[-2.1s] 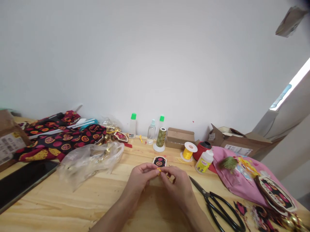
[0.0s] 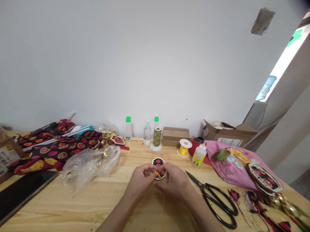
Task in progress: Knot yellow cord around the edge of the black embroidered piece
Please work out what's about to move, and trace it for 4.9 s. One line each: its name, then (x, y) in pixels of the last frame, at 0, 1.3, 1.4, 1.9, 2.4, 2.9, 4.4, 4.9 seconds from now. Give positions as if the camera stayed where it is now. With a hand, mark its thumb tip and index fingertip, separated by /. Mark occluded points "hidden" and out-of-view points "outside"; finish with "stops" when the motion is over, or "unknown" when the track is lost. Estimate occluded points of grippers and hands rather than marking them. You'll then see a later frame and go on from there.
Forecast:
yellow cord: (158, 175) (163, 171) (163, 171) (162, 169) (164, 169) (165, 168) (165, 170) (165, 175)
left hand: (157, 172)/(159, 170) (164, 171)/(165, 176) (163, 171)/(165, 176) (163, 172)/(164, 179) (164, 171)/(166, 170) (163, 166)/(166, 166) (166, 173)/(167, 171) (167, 177)/(169, 182)
right hand: (160, 180)/(159, 173) (166, 172)/(163, 174) (167, 171)/(163, 174) (167, 160)/(165, 164) (170, 157)/(170, 162) (171, 156)/(170, 162) (172, 155)/(171, 159) (167, 157)/(168, 161)

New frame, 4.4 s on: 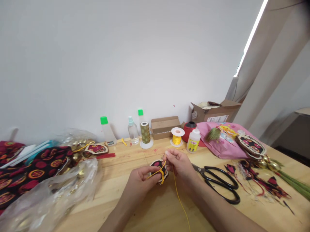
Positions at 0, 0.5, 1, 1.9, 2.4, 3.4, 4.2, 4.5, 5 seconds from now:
yellow cord: (161, 171) (163, 177) (162, 174) (157, 178) (158, 176) (157, 176) (156, 172) stops
black embroidered piece with cream border: (158, 169) (157, 170) (157, 165) (155, 167) (154, 167) (152, 167) stops
left hand: (162, 174)/(164, 171) (165, 179)/(168, 183) (163, 176)/(167, 174) (160, 175)/(162, 173) (161, 176)/(163, 175) (159, 177)/(163, 178) (157, 172)/(159, 168) (160, 174)/(162, 171) (159, 174)/(161, 173)
right hand: (166, 152)/(166, 156) (161, 156)/(163, 159) (162, 156)/(164, 159) (157, 171)/(156, 172) (158, 164)/(161, 170) (155, 166)/(160, 173) (158, 163)/(160, 174) stops

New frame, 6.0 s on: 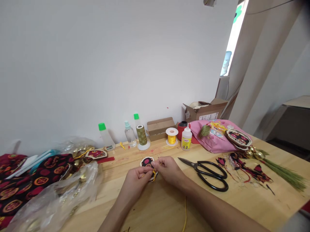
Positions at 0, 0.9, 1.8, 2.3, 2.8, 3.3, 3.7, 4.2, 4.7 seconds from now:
yellow cord: (154, 171) (155, 171) (154, 170) (150, 169) (150, 169) (149, 167) (148, 168) (150, 167) (152, 169)
left hand: (154, 171)/(157, 170) (155, 171)/(156, 170) (154, 170)/(156, 171) (151, 170)/(152, 172) (149, 166)/(150, 172) (149, 167)/(150, 168) (147, 168)/(147, 159) (149, 169)/(151, 163) (150, 169)/(150, 165)
right hand: (153, 162)/(156, 173) (154, 161)/(159, 171) (154, 161)/(161, 171) (151, 174)/(145, 172) (153, 169)/(150, 169) (153, 169)/(151, 170) (153, 168)/(150, 170) (152, 168)/(152, 171) (179, 138)/(181, 146)

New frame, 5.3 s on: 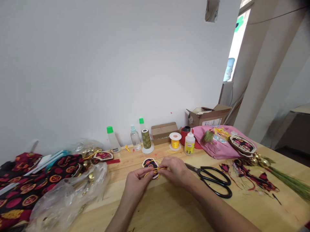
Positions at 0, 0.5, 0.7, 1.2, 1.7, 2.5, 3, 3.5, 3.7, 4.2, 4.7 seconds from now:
left hand: (155, 172)/(155, 169) (155, 172)/(157, 175) (157, 173)/(160, 172) (157, 174)/(159, 172) (157, 173)/(160, 173) (157, 171)/(160, 168) (156, 169)/(161, 171) (155, 169)/(158, 168) (157, 171)/(160, 174) (159, 170)/(161, 172) (160, 175)/(163, 167)
right hand: (159, 171)/(158, 172) (158, 170)/(157, 174) (160, 168)/(158, 171) (160, 162)/(158, 166) (156, 165)/(155, 169) (162, 155)/(160, 161) (165, 153)/(165, 158) (165, 152)/(166, 157) (164, 153)/(162, 158) (162, 155)/(164, 159) (161, 157)/(162, 162)

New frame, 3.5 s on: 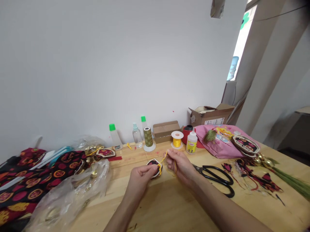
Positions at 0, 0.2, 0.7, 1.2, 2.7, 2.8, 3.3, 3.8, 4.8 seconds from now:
yellow cord: (160, 165) (162, 167) (162, 167) (162, 169) (156, 170) (157, 168) (153, 172) stops
black embroidered piece with cream border: (154, 167) (155, 168) (154, 167) (152, 167) (148, 169) (149, 168) (146, 172) (146, 171) (147, 168)
left hand: (158, 167)/(160, 166) (159, 169)/(162, 172) (161, 168)/(163, 170) (162, 172)/(165, 165) (156, 170)/(158, 170) (155, 169)/(158, 172) (152, 168)/(154, 173) (152, 169)/(156, 175) (153, 171)/(156, 176)
right hand: (168, 150)/(168, 155) (166, 151)/(164, 156) (165, 153)/(167, 157) (164, 155)/(164, 160) (155, 173)/(151, 162) (155, 173)/(152, 162) (154, 165)/(151, 171) (151, 164)/(156, 170) (153, 164)/(157, 171)

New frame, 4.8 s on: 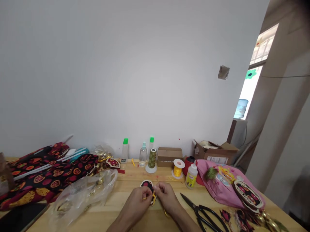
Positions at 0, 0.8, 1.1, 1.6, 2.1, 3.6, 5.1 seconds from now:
left hand: (152, 194)/(153, 201) (158, 194)/(160, 191) (158, 193)/(160, 196) (158, 195)/(159, 193) (158, 194)/(159, 199) (157, 193)/(155, 202) (155, 192)/(155, 179)
right hand: (154, 186)/(156, 195) (160, 183)/(159, 194) (160, 182)/(161, 193) (159, 185)/(160, 196) (160, 186)/(163, 197) (158, 196)/(155, 194) (158, 195)/(155, 194)

